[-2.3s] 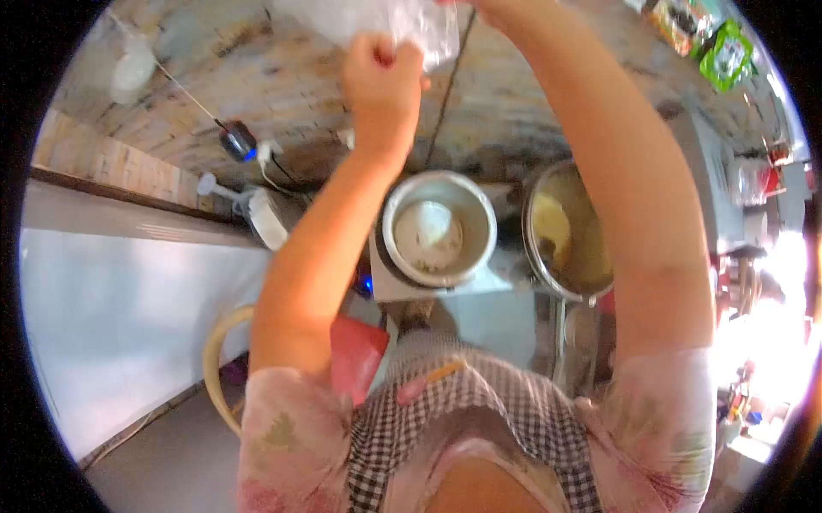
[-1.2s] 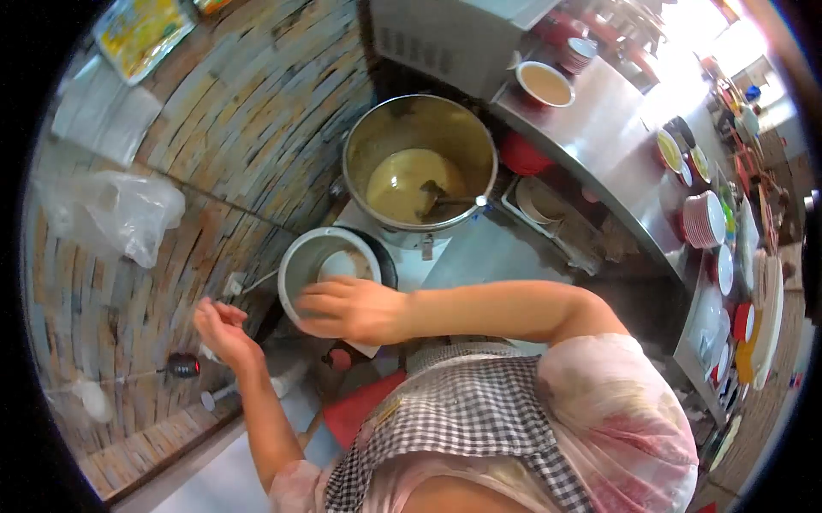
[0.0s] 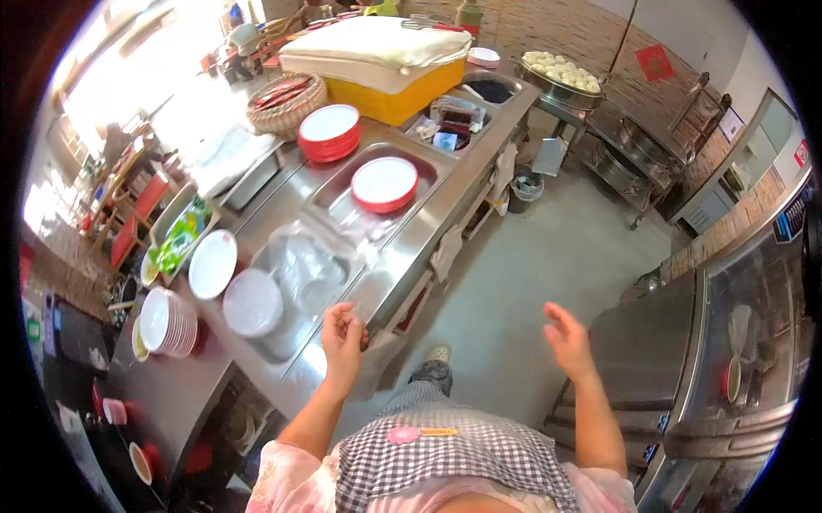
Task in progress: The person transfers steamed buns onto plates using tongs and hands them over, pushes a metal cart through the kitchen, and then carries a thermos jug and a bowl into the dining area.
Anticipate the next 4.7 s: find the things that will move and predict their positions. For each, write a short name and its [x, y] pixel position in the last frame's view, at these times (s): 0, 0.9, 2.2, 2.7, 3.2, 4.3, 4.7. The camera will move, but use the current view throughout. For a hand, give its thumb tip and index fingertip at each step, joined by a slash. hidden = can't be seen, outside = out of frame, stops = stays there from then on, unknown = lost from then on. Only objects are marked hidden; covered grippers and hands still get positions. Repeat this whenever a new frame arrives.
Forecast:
metal tongs with red grips: [430, 24] [430, 24] [450, 24] [554, 59] [558, 60] [415, 44] [412, 68]
white padded box cover: [375, 42] [375, 42] [385, 47] [387, 39] [375, 42] [345, 87] [347, 86]
steamed bun with leaf mark: hidden hidden hidden hidden [552, 51] [409, 28] [421, 37]
left hand: [358, 320]/[353, 307] [431, 51]/[427, 33] [471, 53]/[464, 32] [454, 41]/[457, 30] [442, 43]/[443, 35] [398, 37]/[382, 34] [400, 37]/[386, 32]
right hand: [547, 328]/[549, 306] [592, 161]/[589, 158] [468, 33]/[465, 32] [559, 60]/[557, 59] [561, 62]/[564, 66] [431, 33]/[415, 32] [420, 58]/[404, 57]

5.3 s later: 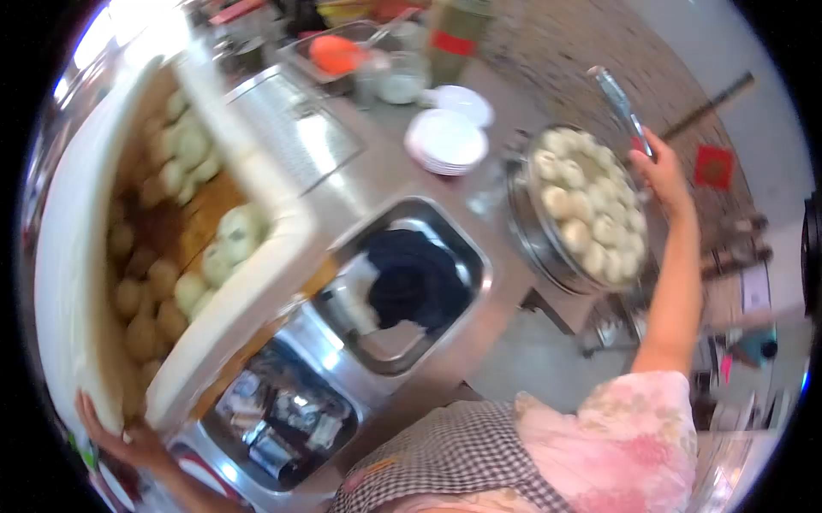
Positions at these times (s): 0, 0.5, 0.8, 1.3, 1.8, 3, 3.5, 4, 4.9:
metal tongs with red grips: [623, 113] [638, 228] [621, 240] [578, 131] [188, 202] [599, 197] [238, 110] [169, 204] [588, 201]
white padded box cover: [74, 244] [101, 189] [98, 193] [64, 294] [60, 335] [70, 251] [59, 321] [58, 296] [68, 269]
steamed bun: hidden [609, 228] [612, 227] [534, 105] [186, 209] hidden [160, 237] stops
steamed bun: hidden hidden hidden hidden hidden [588, 172] [217, 126] [188, 223] [189, 223]
left hand: [121, 413]/[83, 390] [114, 396]/[79, 389] [111, 395]/[79, 387] [111, 404]/[83, 394] [112, 411]/[85, 398] [116, 399]/[83, 393] [112, 406]/[85, 398] [121, 419]/[84, 400] [116, 411]/[85, 394]
right hand: [634, 154]/[636, 133] [642, 251]/[645, 240] [627, 263]/[636, 250] [603, 158]/[593, 160] [207, 193]/[201, 169] [604, 195]/[597, 199] [310, 112]/[271, 80] [209, 209]/[206, 177] [595, 193]/[590, 206]

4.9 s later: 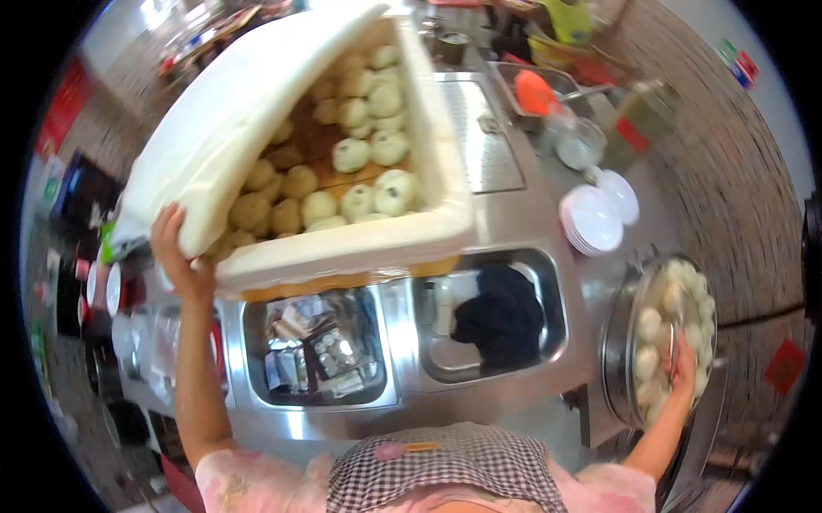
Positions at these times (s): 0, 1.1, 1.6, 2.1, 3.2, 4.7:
metal tongs with red grips: [673, 336] [393, 120] [694, 268] [710, 315] [705, 321] [713, 292]
white padded box cover: [238, 115] [230, 129] [257, 84] [272, 75] [248, 87] [250, 90]
steamed bun: [673, 298] [375, 137] hidden hidden hidden hidden
left hand: [197, 240]/[179, 208] [206, 244]/[184, 213] [203, 235]/[181, 205] [230, 245]/[191, 205] [199, 228]/[169, 202] [199, 233]/[168, 202]
right hand: [682, 332]/[672, 342] [429, 138]/[428, 128] [679, 288]/[696, 287] [701, 326]/[707, 334] [709, 339]/[725, 322] [708, 309]/[707, 309]

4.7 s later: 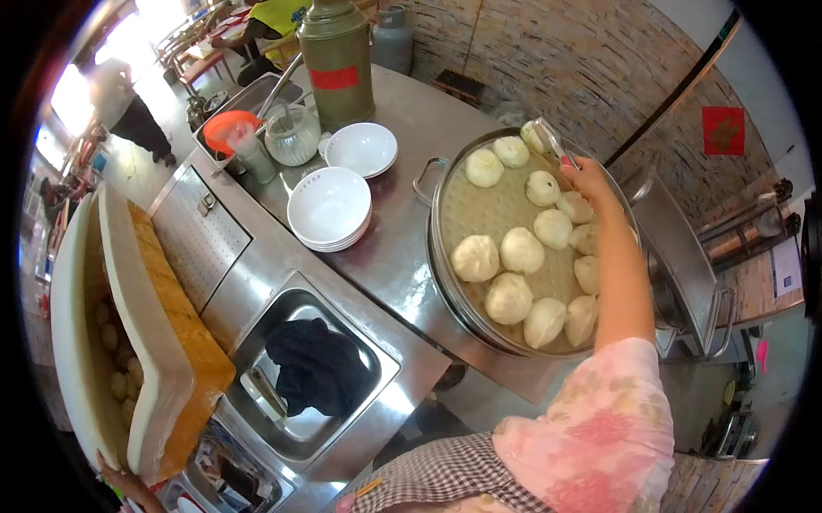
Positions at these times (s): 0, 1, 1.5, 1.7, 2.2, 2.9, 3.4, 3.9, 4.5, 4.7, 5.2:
metal tongs with red grips: [555, 145] [586, 186] [170, 245] [95, 358] [122, 361] [104, 349] [98, 346] [97, 353] [584, 270] [660, 305] [611, 306]
white padded box cover: [74, 333] [73, 346] [79, 364] [77, 363] [98, 376] [82, 357] stops
red-rimmed white plate: hidden hidden [133, 488] [133, 488] [133, 488] [136, 471] [133, 491] hidden hidden hidden hidden
steamed bun: [537, 136] [556, 175] [127, 273] [92, 379] [122, 372] hidden hidden hidden hidden hidden hidden
steamed bun: hidden hidden hidden hidden hidden hidden hidden hidden hidden [586, 307] [594, 287]
right hand: [561, 170]/[565, 168] [593, 206]/[593, 194] [193, 299]/[198, 211] [105, 367]/[88, 332] [127, 361]/[115, 340] [135, 369]/[91, 338] [132, 369]/[90, 335] [128, 368]/[89, 337] [557, 322]/[565, 303] [635, 343]/[639, 333] [620, 340]/[643, 307]

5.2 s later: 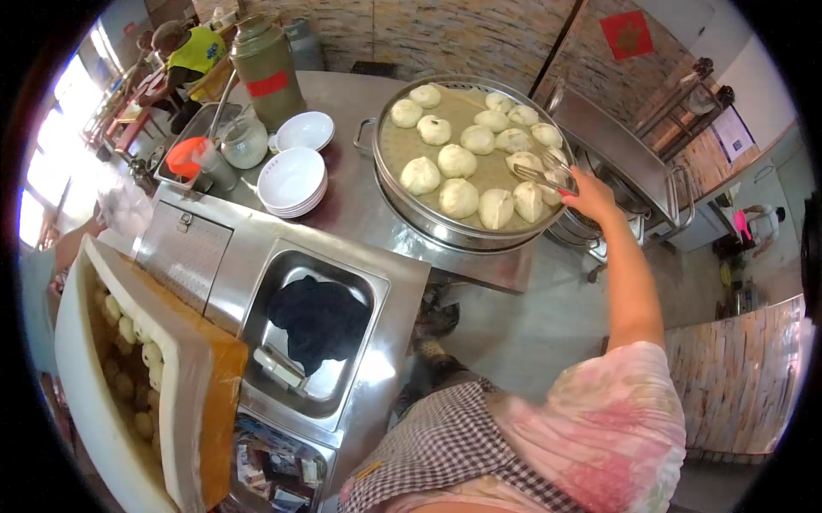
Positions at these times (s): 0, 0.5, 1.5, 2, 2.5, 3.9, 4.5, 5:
metal tongs with red grips: [546, 176] [567, 178] [126, 197] [146, 200] [444, 172] [439, 95] [118, 372] [138, 390]
white padded box cover: [87, 391] [87, 391] [87, 391] [87, 391] [90, 392] [105, 414] [116, 417] [127, 416]
steamed bun: [524, 165] [538, 142] [118, 186] [154, 242] [154, 242] hidden hidden hidden
steamed bun: hidden hidden hidden hidden hidden [404, 65] [116, 397] [144, 409]
left hand: [247, 451]/[242, 446] outside/[212, 509] outside outside [148, 495]/[138, 492] [156, 484]/[138, 472] [152, 502]/[130, 496] [153, 501]/[135, 500]
right hand: [566, 199]/[575, 168] [570, 169]/[569, 184] [135, 218]/[142, 207] [153, 219]/[153, 184] [477, 201]/[482, 178] [454, 115]/[462, 90] [125, 355]/[103, 350] [146, 380]/[121, 370]

